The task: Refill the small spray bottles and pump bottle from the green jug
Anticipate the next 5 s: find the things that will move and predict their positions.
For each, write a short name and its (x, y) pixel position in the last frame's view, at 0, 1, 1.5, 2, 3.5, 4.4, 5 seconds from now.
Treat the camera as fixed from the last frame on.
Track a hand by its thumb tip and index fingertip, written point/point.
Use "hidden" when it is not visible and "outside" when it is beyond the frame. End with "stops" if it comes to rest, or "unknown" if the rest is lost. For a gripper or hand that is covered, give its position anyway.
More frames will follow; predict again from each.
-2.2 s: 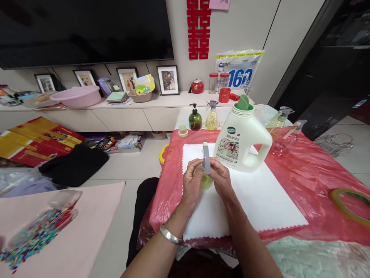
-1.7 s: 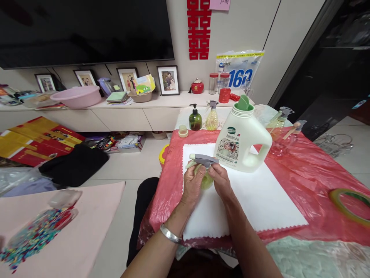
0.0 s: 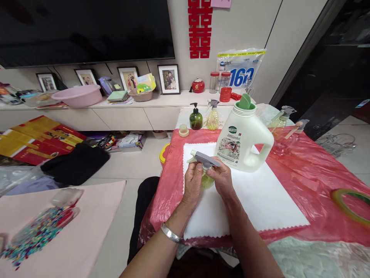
round yellow spray bottle: (207, 179) (203, 175) (202, 175) (202, 175) (201, 176) (300, 173) (298, 159)
grey trigger spray head: (205, 159) (207, 160) (206, 159) (207, 159) (204, 159) (334, 150) (316, 141)
left hand: (203, 162)/(205, 162) (216, 178)/(203, 162) stops
right hand: (206, 170)/(206, 162) (209, 170)/(206, 162) (208, 170)/(203, 162) (204, 169)/(204, 163) (204, 169)/(206, 164) (319, 158)/(322, 160) (309, 147)/(309, 148)

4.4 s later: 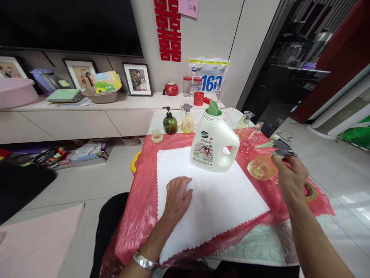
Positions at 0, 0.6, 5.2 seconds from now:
round yellow spray bottle: (261, 168) (259, 156) (260, 154)
grey trigger spray head: (280, 147) (269, 140) (270, 141)
right hand: (272, 154)/(274, 155) (265, 144)/(265, 145) unknown

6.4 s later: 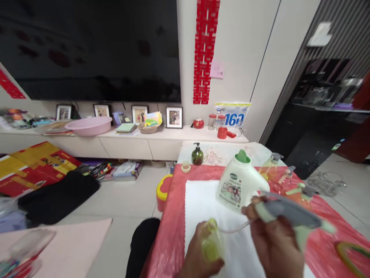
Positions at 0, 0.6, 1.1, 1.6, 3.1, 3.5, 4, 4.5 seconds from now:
grey trigger spray head: (289, 215) (226, 235) (217, 240) stops
pale green detergent jug: (240, 185) (240, 185) (240, 185) (239, 181) (253, 209) (247, 206) (247, 203) (247, 201)
right hand: (265, 218)/(261, 207) (233, 235)/(227, 226) (261, 215)/(262, 207) (256, 193)/(259, 187) (284, 208)/(283, 200) (276, 201)/(273, 194) unknown

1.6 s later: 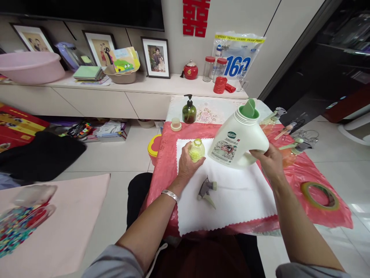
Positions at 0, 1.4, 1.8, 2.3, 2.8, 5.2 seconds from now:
pale green detergent jug: (238, 139) (258, 170) (250, 167) (250, 163) (250, 160) (250, 158)
right hand: (251, 150)/(254, 145) (284, 165)/(283, 158) (276, 158)/(275, 152) unknown

